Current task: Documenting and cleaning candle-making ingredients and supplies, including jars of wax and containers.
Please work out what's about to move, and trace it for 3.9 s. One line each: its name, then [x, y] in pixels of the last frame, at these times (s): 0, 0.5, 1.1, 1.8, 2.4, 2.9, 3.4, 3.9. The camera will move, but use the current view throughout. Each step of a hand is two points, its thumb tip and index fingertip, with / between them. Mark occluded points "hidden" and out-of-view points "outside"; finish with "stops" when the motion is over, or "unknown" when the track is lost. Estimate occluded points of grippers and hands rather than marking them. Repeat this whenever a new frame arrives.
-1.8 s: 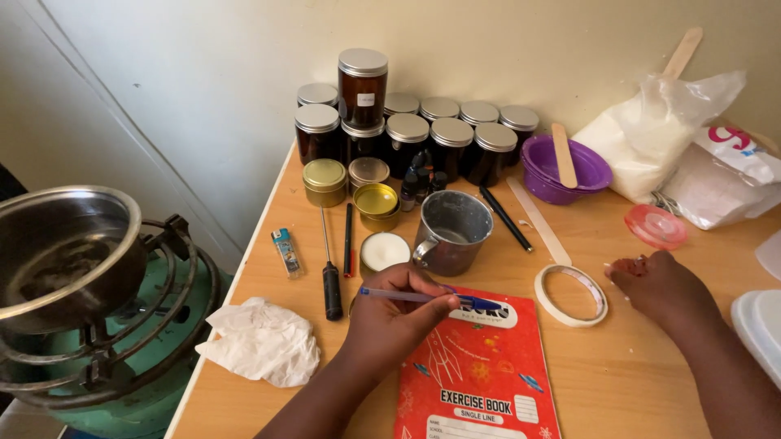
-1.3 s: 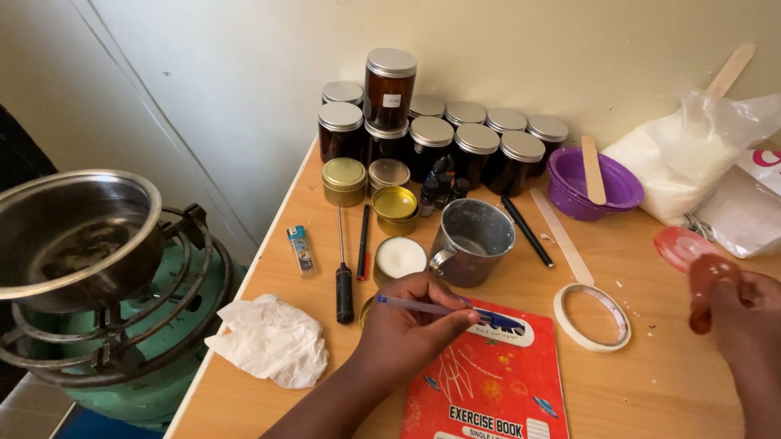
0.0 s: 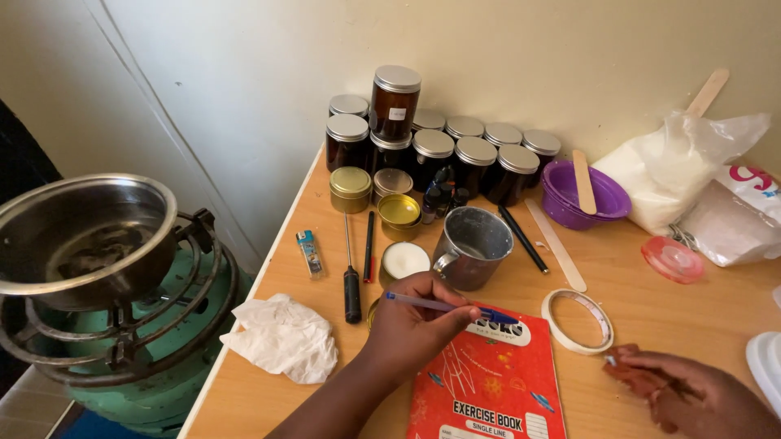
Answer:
rust-brown cloth: [637, 372] [618, 384] [618, 384] [618, 384] [618, 384] [611, 384] [630, 259] [601, 296]
roll of white tape: [577, 322] [562, 299] [718, 309] stops
wooden craft stick: [555, 244] [555, 244] [555, 244] [574, 215] [603, 187] stops
right hand: [651, 393]/[624, 358] [580, 328]/[578, 319] [606, 276]/[618, 278] [623, 264]/[634, 271] [639, 223]/[643, 218] [605, 420]/[609, 356] [626, 273]/[615, 251] [612, 296]/[584, 289]

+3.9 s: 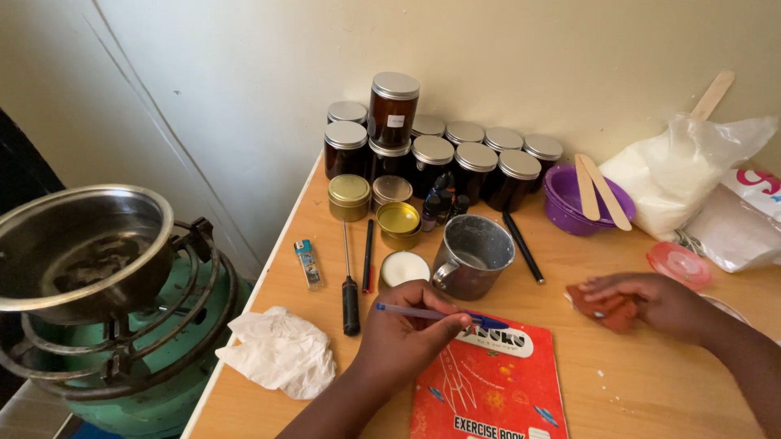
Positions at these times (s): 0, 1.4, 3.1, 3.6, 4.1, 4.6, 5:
rust-brown cloth: [603, 306] [561, 298] [561, 298] [528, 280] [636, 400] [461, 372] [519, 369]
blue ballpoint pen: [441, 316] [437, 311] [452, 324] [445, 321] [452, 322] [419, 294] [407, 287]
left hand: [470, 316]/[452, 319] [467, 311]/[450, 314] [479, 330]/[458, 332] [472, 324]/[453, 328] [478, 325]/[462, 330] [448, 287]/[432, 297] [431, 274]/[417, 287]
right hand: [615, 304]/[585, 297] [596, 320]/[590, 316] [772, 315]/[777, 306] [538, 291]/[512, 273] [642, 424]/[612, 391] [468, 397]/[441, 362] [566, 325]/[535, 301]

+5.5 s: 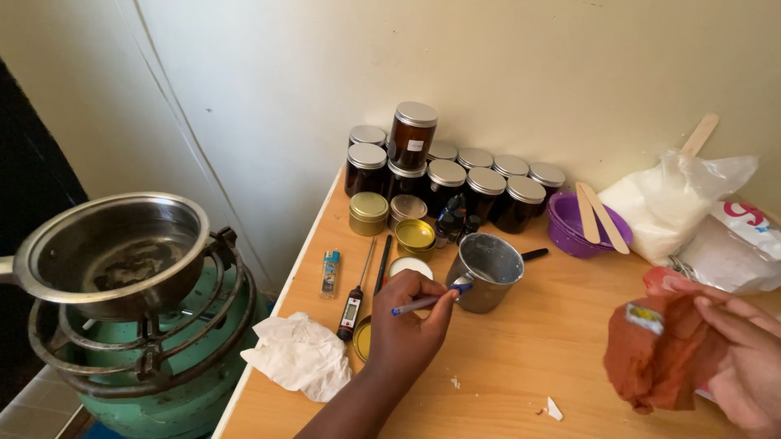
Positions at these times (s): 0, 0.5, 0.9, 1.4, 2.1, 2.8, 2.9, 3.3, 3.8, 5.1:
rust-brown cloth: [661, 350] [658, 375] [542, 346] [539, 385] [612, 316] [632, 282] stops
blue ballpoint pen: [431, 300] [432, 302] [437, 306] [438, 307] [443, 306] [472, 340] [499, 335] [701, 296] [678, 333] [678, 333]
crumpled white tissue: [299, 355] [299, 355] [299, 355] [299, 355] [299, 355] [299, 355] [299, 355] [299, 355] [299, 355] [580, 349]
left hand: [454, 291]/[443, 301] [455, 292]/[444, 305] [457, 296]/[443, 308] [461, 297]/[444, 309] [464, 298]/[449, 311] [511, 349]/[499, 345] [514, 357]/[497, 304] [485, 315]/[471, 343] [484, 326]/[471, 346] [529, 314]/[520, 312]
right hand: [697, 305]/[673, 283] [590, 345]/[581, 329] [546, 368]/[526, 343] [532, 381]/[521, 376] [618, 318]/[620, 305] [501, 356]/[495, 343] [539, 353]/[526, 339] [659, 326]/[659, 321] [640, 343]/[633, 319] [632, 357]/[556, 299]

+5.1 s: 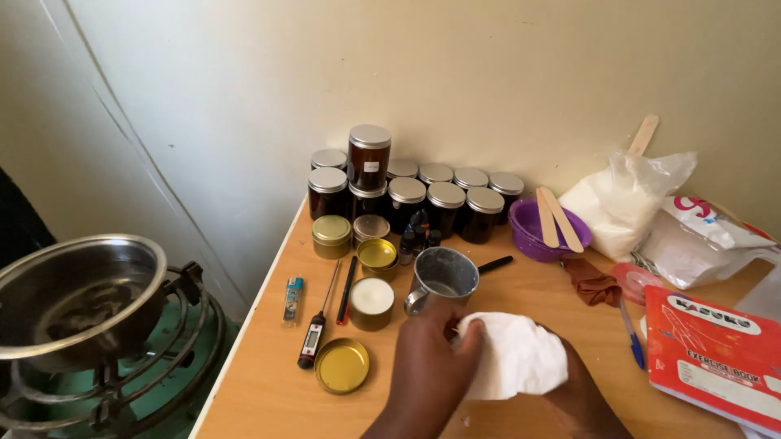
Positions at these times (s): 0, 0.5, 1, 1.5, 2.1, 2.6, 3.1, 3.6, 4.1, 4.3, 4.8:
crumpled white tissue: [512, 356] [565, 307] [582, 315] [548, 310] [522, 329] [522, 329] [486, 256] [450, 267] [397, 381] [421, 398] [401, 412]
metal mug: [443, 279] [443, 279] [442, 297] [451, 296] [383, 269] [371, 264] [363, 262] [370, 268] [379, 275] [377, 278] [372, 279]
black pen: [494, 265] [494, 265] [494, 265] [494, 265] [467, 272] [558, 269] [596, 312] stops
left hand: [478, 323]/[471, 323] [425, 298]/[402, 276] [438, 307]/[443, 328] [435, 305]/[442, 321] [352, 286]/[358, 309] [339, 278]/[353, 300] [336, 278]/[333, 316] [344, 281]/[339, 318] [351, 285]/[346, 319] [351, 285]/[351, 315] [342, 282]/[346, 309]
right hand: [567, 359]/[505, 306] [575, 315]/[586, 296] [564, 336]/[564, 315] [545, 338]/[534, 309] [492, 272]/[474, 249] [562, 281]/[564, 282] [497, 270]/[490, 253] [465, 272]/[454, 262] [416, 380]/[394, 381] [441, 391]/[420, 395] [413, 416]/[403, 384]

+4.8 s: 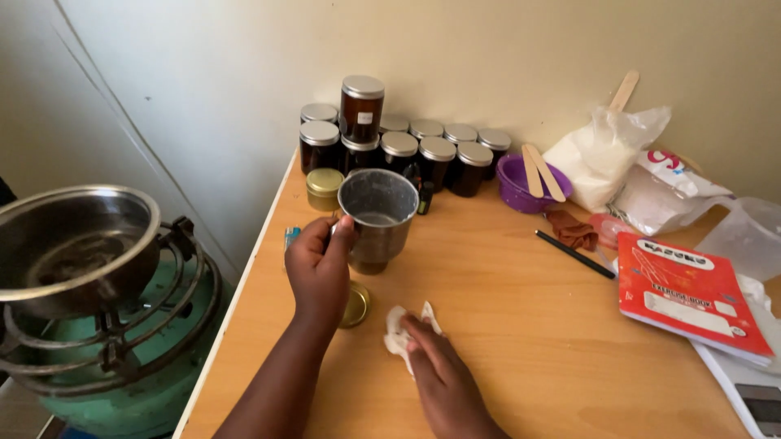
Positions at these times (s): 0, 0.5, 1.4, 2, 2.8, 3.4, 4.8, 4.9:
crumpled white tissue: [408, 332] [372, 348] [409, 327] [390, 385] [517, 331] [470, 294] [479, 325] [496, 317]
metal mug: [376, 216] [359, 212] stops
left hand: [347, 219]/[351, 246] [329, 215]/[338, 237] [332, 213]/[341, 240] stops
right hand: [413, 346]/[402, 320] [375, 367]/[356, 353] [442, 339]/[420, 314] [396, 399]/[388, 388] [517, 323]/[512, 309] [488, 309]/[475, 292] [485, 320]/[483, 299] [497, 312]/[497, 294]

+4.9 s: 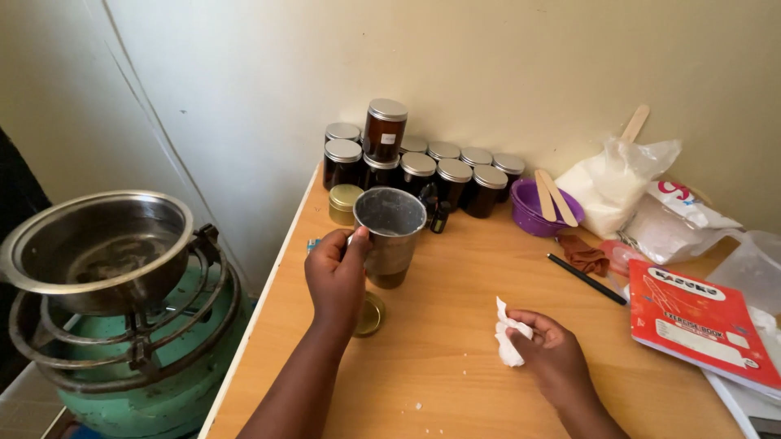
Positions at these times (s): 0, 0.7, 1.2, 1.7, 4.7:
crumpled white tissue: [510, 333] [404, 384] [438, 422] [478, 416] hidden
metal mug: [388, 228] [386, 229] [385, 228] [387, 230] [298, 205]
left hand: [362, 229]/[364, 257] [360, 229]/[364, 257] [359, 229]/[362, 257] [363, 232]/[367, 256] [279, 216]/[293, 236]
right hand: [508, 330]/[508, 313] [424, 378]/[398, 384] [454, 424]/[446, 413] [487, 417]/[465, 410] outside/[476, 429]

